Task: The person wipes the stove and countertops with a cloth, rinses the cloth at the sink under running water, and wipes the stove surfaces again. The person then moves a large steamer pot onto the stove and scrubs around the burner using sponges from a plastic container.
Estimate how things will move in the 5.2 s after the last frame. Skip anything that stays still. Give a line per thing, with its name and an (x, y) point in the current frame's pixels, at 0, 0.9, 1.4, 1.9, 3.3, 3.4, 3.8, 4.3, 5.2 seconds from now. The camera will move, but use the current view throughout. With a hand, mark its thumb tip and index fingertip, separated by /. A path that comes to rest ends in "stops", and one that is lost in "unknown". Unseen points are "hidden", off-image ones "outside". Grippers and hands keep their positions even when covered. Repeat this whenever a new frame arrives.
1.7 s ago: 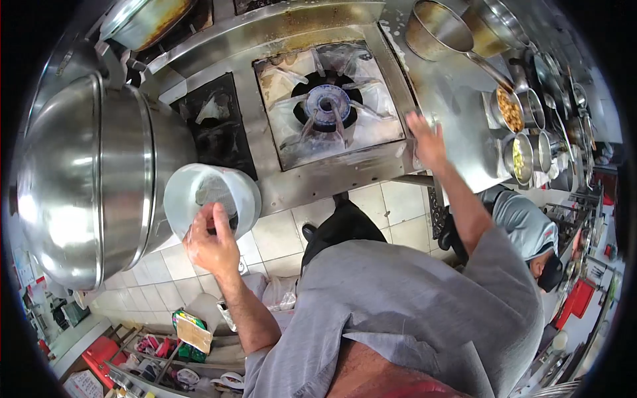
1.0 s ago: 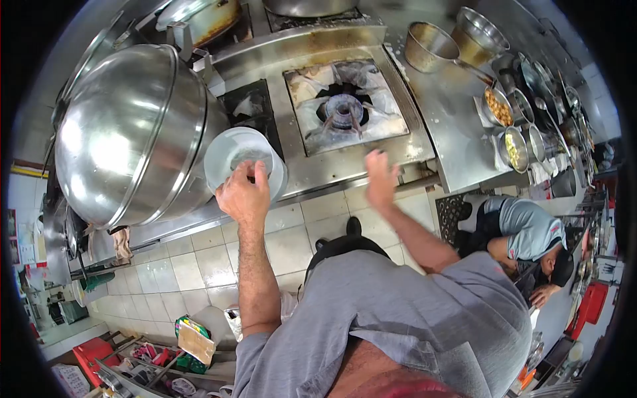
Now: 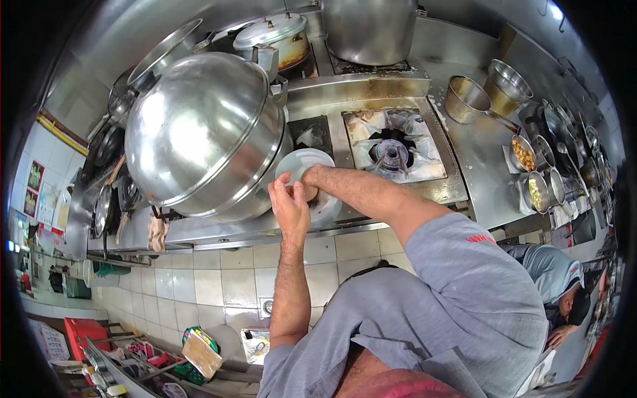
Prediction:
black scouring pad: hidden hidden (352, 71) hidden hidden (423, 73) (422, 78) stops
left hand: (298, 184)/(288, 174) (315, 169)/(298, 167) (315, 171)/(304, 169) (317, 172)/(307, 169) (318, 174)/(311, 172) stops
right hand: (301, 194)/(298, 191) (366, 83)/(362, 76) (355, 79)/(355, 74) (348, 82)/(347, 75) (399, 82)/(396, 73) (406, 82)/(405, 73) (358, 83)/(354, 75) (409, 77)/(420, 88) (401, 72)/(422, 85)

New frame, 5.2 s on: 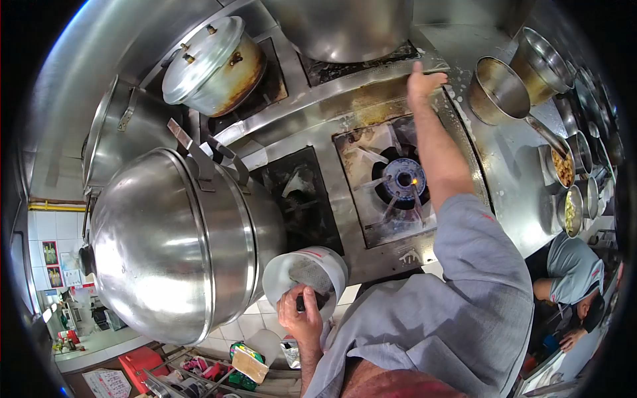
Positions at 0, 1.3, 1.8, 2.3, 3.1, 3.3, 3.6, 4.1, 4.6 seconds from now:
black scouring pad: (435, 73) (376, 93) (434, 81) (386, 83) (307, 95) (326, 91) (351, 86) (321, 113) (326, 94)
right hand: (405, 63)/(436, 75) (349, 86)/(382, 98) (412, 68)/(430, 84) (362, 84)/(397, 80) (315, 112)/(306, 106) (402, 81)/(396, 68) (356, 92)/(347, 79) (324, 88)/(318, 89) (329, 75)/(325, 81)

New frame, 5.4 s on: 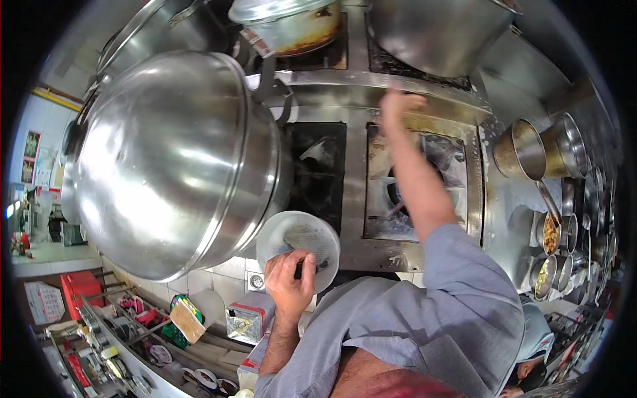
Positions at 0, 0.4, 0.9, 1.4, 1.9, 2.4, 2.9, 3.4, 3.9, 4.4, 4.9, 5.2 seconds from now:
black scouring pad: (389, 90) (392, 93) (451, 105) (486, 113) (473, 121) (459, 130) (416, 166) (305, 252) (269, 261) (275, 260) (280, 256) (280, 256)
blue soapy sponge: hidden hidden hidden hidden hidden hidden hidden hidden hidden (343, 142) (442, 95) (414, 93)
left hand: (310, 256)/(307, 255) (310, 258)/(305, 256) (309, 257)/(306, 256) (308, 254)/(305, 253) (310, 250)/(307, 249) (309, 248)/(305, 246) (304, 249)/(301, 249) (304, 267)/(276, 246) (266, 271)/(256, 267) (267, 271)/(257, 261) (274, 267)/(263, 258) (274, 266)/(264, 258)
right hand: (392, 82)/(419, 98) (374, 85)/(412, 94) (436, 86)/(458, 112) (470, 90)/(488, 115) (433, 121)/(430, 108) (461, 137)/(449, 132) (442, 132)/(434, 128) (317, 249)/(299, 237) (308, 253)/(301, 242) (357, 152)/(341, 129) (447, 107)/(443, 94) (426, 102)/(422, 97)

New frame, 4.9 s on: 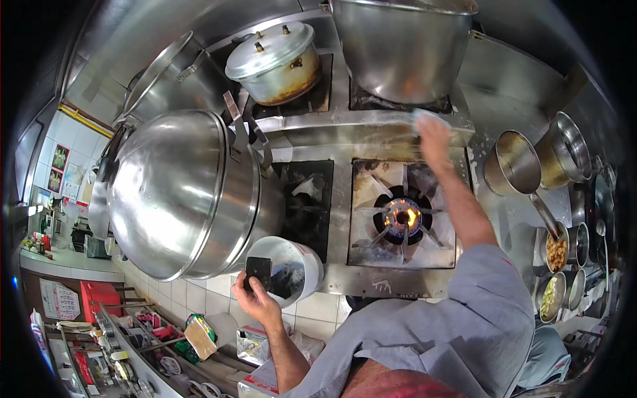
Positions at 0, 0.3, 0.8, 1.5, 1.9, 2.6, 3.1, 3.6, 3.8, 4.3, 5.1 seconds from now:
black scouring pad: (258, 272) (258, 271) (272, 269) (230, 285) (238, 274) (465, 116) (344, 113) (353, 114) (356, 115) hidden hidden
blue soapy sponge: (422, 121) (391, 124) (424, 150) (271, 273) (271, 271) stops
left hand: (252, 279)/(245, 272) (252, 279)/(245, 272) (266, 274)/(261, 270) (231, 299)/(225, 299) (243, 289)/(226, 284) (276, 285)/(268, 281) (354, 286)/(348, 279) (356, 276)/(349, 267) (360, 274)/(351, 263) stops
right hand: (424, 133)/(417, 121) (396, 133)/(392, 128) (432, 151)/(432, 150) (283, 281)/(267, 290) (265, 288)/(250, 263) (460, 122)/(462, 118) (342, 127)/(340, 121) (390, 127)/(390, 124) (366, 123)/(367, 122) (395, 128)/(389, 117) (415, 147)/(394, 138)

